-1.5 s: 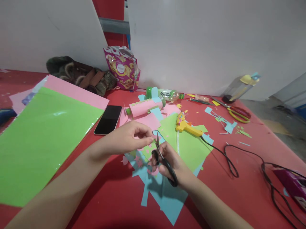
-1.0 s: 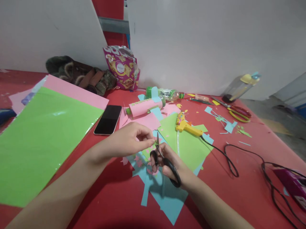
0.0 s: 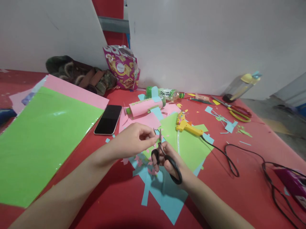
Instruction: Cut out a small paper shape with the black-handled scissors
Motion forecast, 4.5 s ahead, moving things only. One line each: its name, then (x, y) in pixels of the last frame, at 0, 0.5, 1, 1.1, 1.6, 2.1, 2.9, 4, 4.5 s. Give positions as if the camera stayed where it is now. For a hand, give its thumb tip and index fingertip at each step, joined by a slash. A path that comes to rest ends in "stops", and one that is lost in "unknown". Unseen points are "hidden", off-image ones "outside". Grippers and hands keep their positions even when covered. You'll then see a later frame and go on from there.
black-handled scissors: (163, 156) (165, 154) (166, 154) (166, 154) (166, 153) (165, 152) (172, 144) (181, 142) (181, 142)
small green paper piece: (159, 139) (162, 137) (163, 137) (163, 137) (163, 136) (163, 136) (161, 136) (166, 147) (167, 146)
left hand: (159, 139)/(150, 148) (163, 137)/(154, 148) (164, 137)/(157, 148) (164, 137)/(158, 147) (164, 138)/(159, 148) (164, 136)/(159, 147) (163, 139)/(155, 147) (164, 150)/(161, 157) (167, 147)/(161, 158)
right hand: (168, 163)/(164, 155) (170, 160)/(165, 153) (169, 159)/(166, 153) (168, 158)/(166, 153) (165, 157)/(166, 153) (165, 158)/(166, 152) (171, 150)/(174, 147) (169, 145)/(182, 140) (169, 145)/(182, 140)

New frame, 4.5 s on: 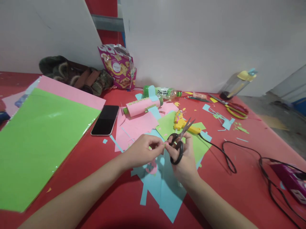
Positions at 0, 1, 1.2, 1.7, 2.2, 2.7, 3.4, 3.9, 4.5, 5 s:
black-handled scissors: (178, 141) (178, 141) (178, 141) (174, 140) (160, 153) stops
small green paper piece: (164, 144) (163, 148) (164, 145) (159, 136) (153, 128) (156, 132) stops
left hand: (164, 146)/(158, 157) (162, 150)/(156, 156) (165, 147)/(159, 154) (158, 138)/(153, 145) (152, 129)/(148, 137) (154, 134)/(150, 142) (155, 135)/(150, 143) (155, 135)/(150, 143) (155, 135)/(150, 142) (153, 134)/(148, 142)
right hand: (166, 144)/(180, 138) (164, 145)/(178, 138) (165, 145)/(178, 138) (164, 144)/(175, 139) (161, 162)/(160, 150) (162, 163)/(161, 150) (166, 162)/(162, 150) stops

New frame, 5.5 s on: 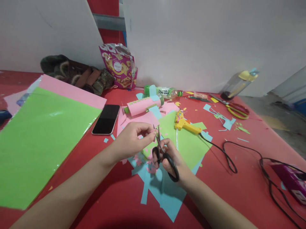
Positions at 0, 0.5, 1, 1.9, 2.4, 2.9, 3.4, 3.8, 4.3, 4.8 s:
black-handled scissors: (162, 153) (162, 153) (162, 154) (176, 141) (179, 141) (178, 141) (177, 141) (163, 149) (161, 152) (162, 153)
small green paper piece: (156, 132) (156, 133) (157, 134) (163, 144) (164, 144) (162, 145) (161, 146) (150, 130) (153, 133) (153, 135)
left hand: (155, 133)/(149, 142) (155, 133)/(148, 142) (155, 134)/(149, 143) (160, 143)/(154, 152) (164, 146)/(158, 155) (162, 143)/(158, 153) (161, 144)/(155, 152) (151, 127)/(145, 136) (154, 131)/(148, 139) (154, 134)/(148, 143)
right hand: (165, 162)/(162, 151) (162, 162)/(161, 151) (163, 162)/(162, 151) (164, 144)/(177, 138) (166, 144)/(180, 140) (165, 144)/(179, 140) (164, 145)/(178, 141) (156, 153)/(164, 150) (160, 158)/(163, 152) (161, 160)/(164, 154)

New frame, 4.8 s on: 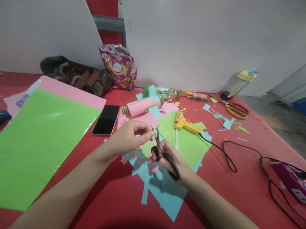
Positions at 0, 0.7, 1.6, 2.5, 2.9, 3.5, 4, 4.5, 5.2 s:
black-handled scissors: (162, 153) (161, 155) (162, 153) (164, 150) (164, 150) (164, 151) (163, 151) (163, 150) (172, 143)
small green paper piece: (153, 135) (154, 139) (156, 138) (161, 136) (161, 137) (160, 137) (160, 136) (160, 137) (159, 150)
left hand: (154, 134)/(148, 143) (154, 137)/(148, 146) (156, 136)/(150, 146) (161, 134)/(158, 146) (160, 135)/(159, 146) (160, 136)/(158, 147) (160, 136)/(158, 146) (160, 135)/(158, 145) (159, 147)/(154, 156)
right hand: (161, 160)/(164, 154) (163, 161)/(163, 154) (164, 159)/(163, 153) (166, 154)/(164, 151) (165, 155)/(164, 153) (163, 155)/(164, 153) (161, 155)/(164, 153) (159, 154)/(163, 152) (161, 148)/(172, 143)

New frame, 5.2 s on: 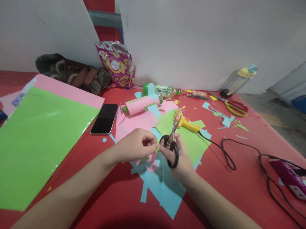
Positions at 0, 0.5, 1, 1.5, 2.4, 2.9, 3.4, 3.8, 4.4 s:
black-handled scissors: (171, 141) (166, 145) (177, 138) (176, 139) (175, 139) (161, 148) (160, 151) stops
small green paper piece: (158, 148) (156, 151) (163, 143) (162, 143) (164, 142) (151, 125) (156, 128) stops
left hand: (158, 146)/(153, 155) (153, 152)/(149, 160) (163, 147)/(161, 156) (161, 143)/(158, 153) (163, 143)/(157, 152) (150, 124)/(148, 132) (154, 129)/(151, 138) stops
right hand: (160, 147)/(171, 142) (154, 154)/(168, 143) (166, 142)/(178, 139) (164, 143)/(176, 139) (163, 143)/(175, 139) (159, 154)/(162, 147) (160, 158)/(161, 150) stops

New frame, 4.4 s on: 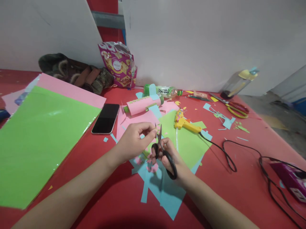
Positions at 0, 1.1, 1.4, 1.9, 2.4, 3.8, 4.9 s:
left hand: (156, 131)/(152, 140) (156, 130)/(153, 139) (156, 131)/(150, 140) (156, 131)/(148, 140) (156, 130)/(147, 140) (156, 133)/(146, 141) (159, 132)/(156, 143)

